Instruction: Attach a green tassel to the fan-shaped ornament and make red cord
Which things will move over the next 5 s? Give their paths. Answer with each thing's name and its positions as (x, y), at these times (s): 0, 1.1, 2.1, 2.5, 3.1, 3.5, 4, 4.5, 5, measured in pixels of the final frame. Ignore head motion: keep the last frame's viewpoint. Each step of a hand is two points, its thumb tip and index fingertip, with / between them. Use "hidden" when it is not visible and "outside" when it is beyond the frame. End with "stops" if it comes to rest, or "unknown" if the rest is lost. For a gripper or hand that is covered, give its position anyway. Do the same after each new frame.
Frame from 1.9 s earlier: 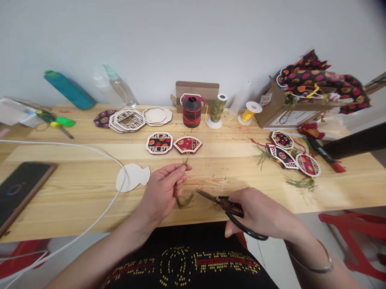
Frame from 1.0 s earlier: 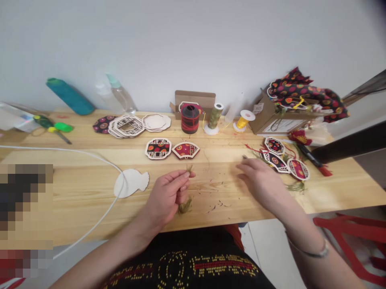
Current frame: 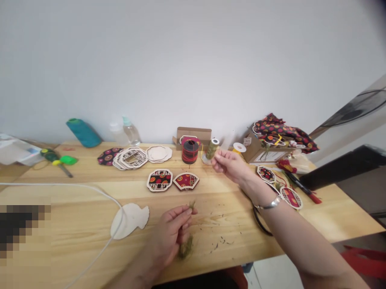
green tassel: (188, 229) (186, 229) (187, 231) (190, 226) (197, 223) (197, 223) (196, 223) (196, 224) (199, 223)
left hand: (194, 209)/(195, 212) (190, 210)/(192, 212) (192, 211)/(194, 214) (198, 210)/(200, 212) (202, 210)/(206, 215) (202, 210)/(205, 215) (203, 211)/(204, 212) (204, 212)/(204, 213) (208, 215)/(208, 221)
right hand: (214, 154)/(217, 159) (201, 185)/(204, 189) unknown

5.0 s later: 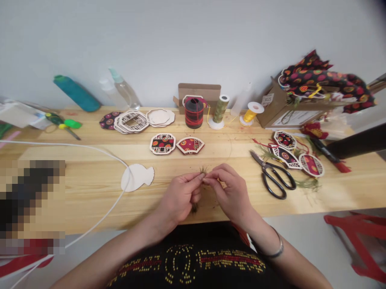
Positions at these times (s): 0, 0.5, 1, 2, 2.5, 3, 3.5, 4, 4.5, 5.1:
green tassel: (200, 183) (202, 181) (204, 192) (204, 193) (207, 192) (210, 186) (210, 182) (217, 185) (247, 163) (212, 186)
thin gold thread: (206, 181) hidden hidden hidden hidden hidden hidden hidden (217, 182) (217, 182)
left hand: (209, 176)/(209, 181) (210, 178)/(210, 185) (212, 183)/(208, 194) (216, 186)/(215, 192) (216, 188)/(214, 197) (215, 186)/(216, 194) (213, 181)/(210, 192) (216, 187)/(218, 194) (203, 174)/(205, 162) (217, 188)/(209, 201)
right hand: (208, 177)/(205, 182) (213, 169)/(209, 170) (211, 185)/(206, 179) (213, 188)/(208, 183) (212, 183)/(215, 188) (212, 178)/(217, 186) (214, 180)/(212, 184) (218, 174)/(223, 183) (265, 148)/(263, 154) (213, 208)/(212, 213)

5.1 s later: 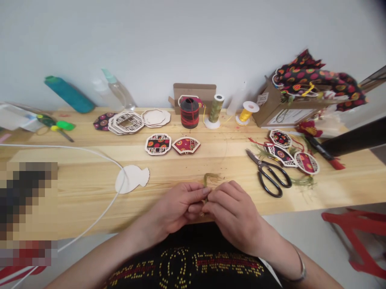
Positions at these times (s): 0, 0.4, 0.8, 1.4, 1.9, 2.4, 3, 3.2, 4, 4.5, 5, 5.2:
black scissors: (267, 171) (267, 171) (267, 171) (267, 171) (263, 170) (264, 170) (246, 193) (244, 197) (227, 191) (229, 199) (229, 225) (231, 246)
green tassel: (207, 186) (199, 189) (196, 195) (196, 194) (193, 195) (194, 196) (191, 197) (191, 195) (194, 196) (182, 192) stops
thin gold thread: (217, 177) (217, 177) (217, 177) (217, 177) (217, 177) (217, 177) (217, 177) (217, 177) (217, 177) (217, 177) (217, 177) (206, 204)
left hand: (212, 188)/(204, 201) (204, 180)/(206, 186) (201, 177)/(204, 182) (201, 178)/(204, 184) (199, 173)/(203, 179) (198, 174)/(203, 178) (198, 175)/(203, 178) (196, 175)/(201, 177) (201, 180)/(210, 179) (188, 168)/(193, 170) (186, 162)/(189, 164) (186, 163)/(189, 166)
right hand: (207, 208)/(207, 214) (198, 227)/(200, 231) (192, 243)/(194, 245) (215, 175)/(208, 164) (262, 174)/(263, 166) (269, 174)/(268, 165) (237, 203)/(237, 187) (235, 209)/(234, 201) (220, 197)/(225, 207) (221, 214)/(239, 212) (236, 240)/(226, 223) (245, 260)/(227, 241)

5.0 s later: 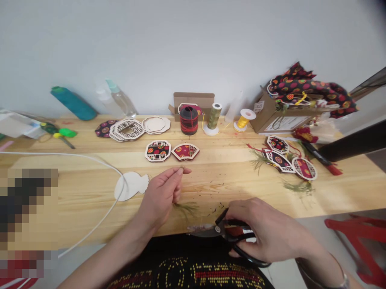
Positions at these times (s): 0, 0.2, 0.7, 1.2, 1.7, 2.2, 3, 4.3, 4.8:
black scissors: (228, 233) (229, 255) (237, 232) (255, 170) (257, 173) stops
green tassel: (181, 201) (182, 202) (182, 203) (184, 199) (194, 194) (195, 195) (199, 184) (191, 186) (192, 187)
thin gold thread: (209, 191) (205, 211) (205, 195) (206, 190) hidden hidden hidden hidden hidden
left hand: (185, 169)/(188, 171) (185, 170)/(189, 173) (186, 172)/(189, 175) (185, 172)/(197, 176) (172, 167)/(203, 168) (180, 172)/(202, 167) (197, 179)/(207, 168) (195, 179)/(200, 187) (196, 181)/(200, 192)
right hand: (235, 249)/(225, 231) (245, 270)/(226, 250) (239, 244)/(229, 230) (257, 175)/(261, 169) (194, 195)/(193, 187) (196, 199)/(194, 193) (199, 180)/(200, 183) (202, 174)/(199, 168) (200, 175)/(198, 170)

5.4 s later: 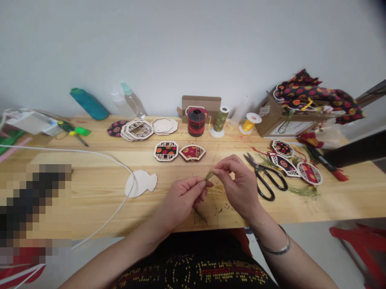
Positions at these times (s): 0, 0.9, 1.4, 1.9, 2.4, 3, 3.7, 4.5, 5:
green tassel: (203, 186) (203, 188) (204, 188) (203, 187) (202, 197) (191, 189) (190, 187) (191, 189) (199, 192)
left hand: (207, 181)/(214, 187) (209, 184)/(213, 192) (209, 183)/(215, 189) (207, 182)/(211, 190) (211, 187)/(215, 190) (199, 179)/(200, 181) (194, 172)/(197, 176) (197, 173)/(197, 179) (203, 176)/(205, 180)
right hand: (216, 168)/(216, 173) (212, 173)/(213, 179) (215, 170)/(216, 176) (215, 173)/(207, 175) (208, 182)/(211, 188) (217, 196)/(212, 196) (223, 145)/(225, 150) unknown

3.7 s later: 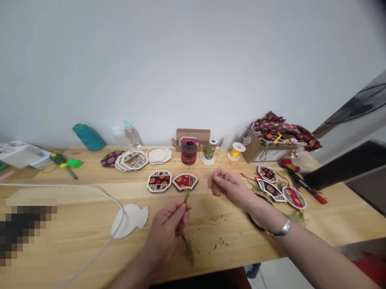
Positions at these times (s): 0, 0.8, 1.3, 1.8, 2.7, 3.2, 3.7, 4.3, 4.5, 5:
green tassel: (185, 221) (185, 223) (193, 226) (194, 223) (195, 227) (192, 222) (195, 219) stops
thin gold thread: hidden hidden hidden (199, 219) (207, 217) (213, 216) (204, 221) stops
left hand: (189, 204)/(191, 208) (191, 205)/(192, 212) (197, 207)/(199, 212) (196, 205)/(198, 209) (201, 211)/(203, 218) (196, 205)/(201, 208) (198, 208)/(202, 214) stops

